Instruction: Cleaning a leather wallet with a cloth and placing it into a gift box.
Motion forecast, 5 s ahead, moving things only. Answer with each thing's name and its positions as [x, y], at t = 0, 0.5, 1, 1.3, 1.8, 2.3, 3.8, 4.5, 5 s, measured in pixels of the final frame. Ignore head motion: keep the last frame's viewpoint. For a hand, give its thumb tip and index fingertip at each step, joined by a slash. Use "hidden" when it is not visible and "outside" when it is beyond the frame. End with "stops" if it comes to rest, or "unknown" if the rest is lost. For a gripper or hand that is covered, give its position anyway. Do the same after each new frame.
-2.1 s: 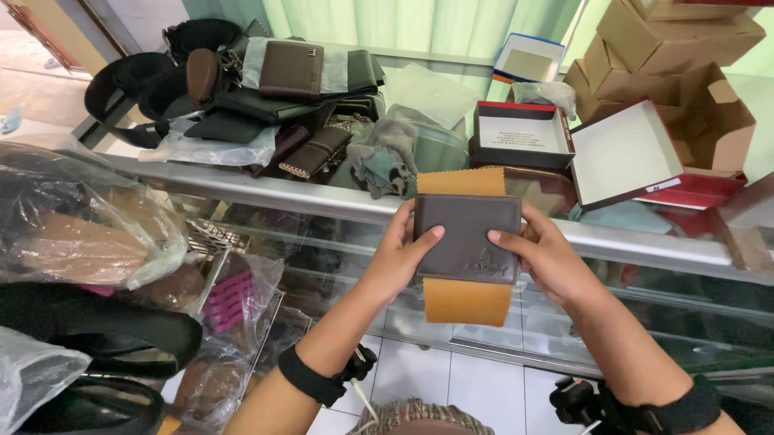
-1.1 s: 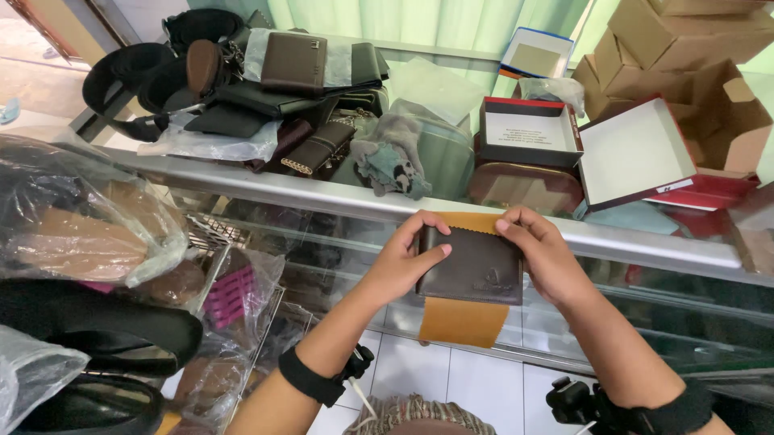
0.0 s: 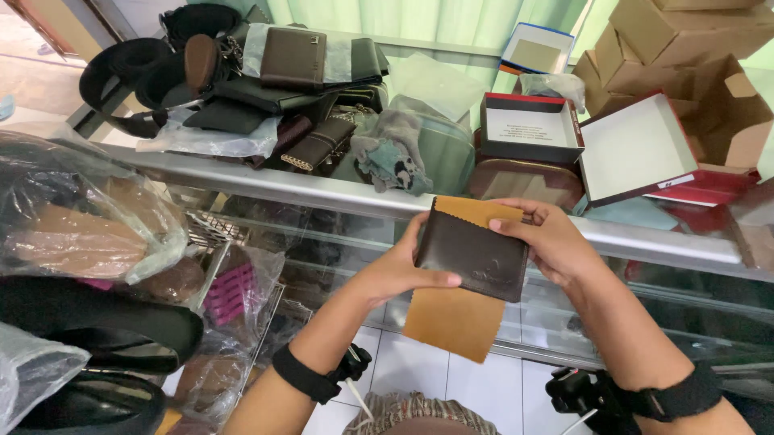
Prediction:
dark brown leather wallet: [473, 254] [477, 244] [476, 248] [469, 237] [472, 241] [464, 235] [477, 257] stops
left hand: [454, 282]/[439, 214] [456, 283]/[449, 215] [459, 271]/[448, 226] [457, 259]/[445, 218] [458, 249]/[450, 220] [450, 243]/[438, 211] [462, 274]/[453, 219] stops
right hand: [496, 225]/[488, 205] [504, 213]/[491, 204] [488, 229]/[481, 200] [501, 219]/[498, 194] [506, 227]/[502, 197] [503, 229]/[505, 196] [528, 223]/[531, 221] [503, 248]/[497, 217] [505, 244]/[481, 227]

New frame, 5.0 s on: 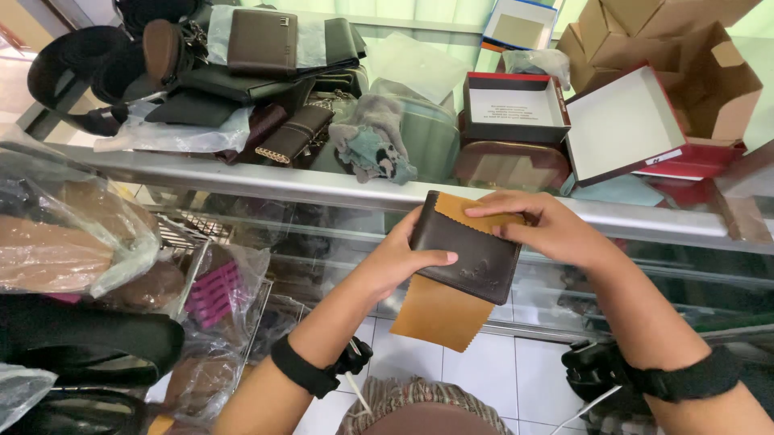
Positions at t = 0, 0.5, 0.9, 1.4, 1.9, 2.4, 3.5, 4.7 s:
dark brown leather wallet: [466, 248] [471, 250] [489, 232] [489, 213] [480, 194] [483, 192] [471, 178] [482, 179]
mustard yellow cleaning cloth: [444, 304] [445, 304] [469, 298] [470, 277] [480, 193] [485, 192] [476, 176] [487, 179]
left hand: [452, 260]/[444, 210] [456, 264]/[448, 210] [464, 269]/[470, 250] [466, 261]/[468, 233] [453, 219]/[440, 178] [460, 206]/[448, 187] [464, 210]/[465, 190] [459, 198]/[462, 188]
right hand: [494, 230]/[469, 214] [494, 232]/[479, 204] [513, 218]/[488, 182] [512, 209]/[498, 173] [501, 215]/[493, 176] [509, 208]/[518, 161] [484, 216]/[479, 190] [521, 181]/[507, 171]

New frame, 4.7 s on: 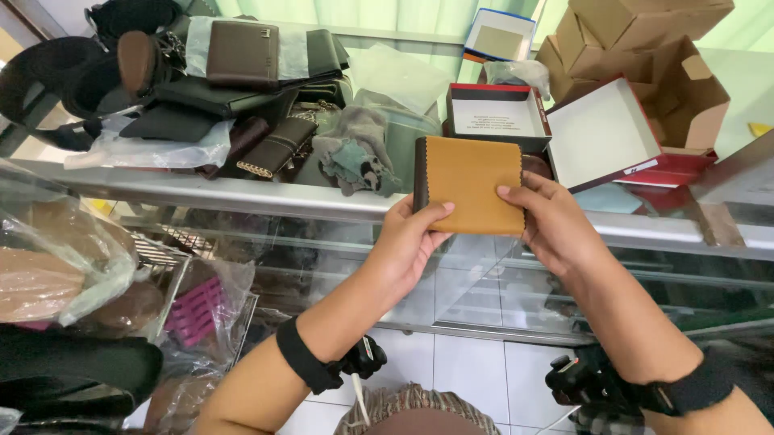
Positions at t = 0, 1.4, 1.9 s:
dark brown leather wallet: [469, 185] [485, 150] [487, 157]
mustard yellow cleaning cloth: [474, 185] [489, 150] [487, 157]
black and red gift box base: [497, 116] [485, 158] [490, 165]
left hand: [446, 204]/[449, 194] [444, 205]/[426, 163] [461, 215]/[452, 163]
right hand: [506, 187]/[493, 177] [510, 144]/[535, 121] [503, 156]/[528, 134]

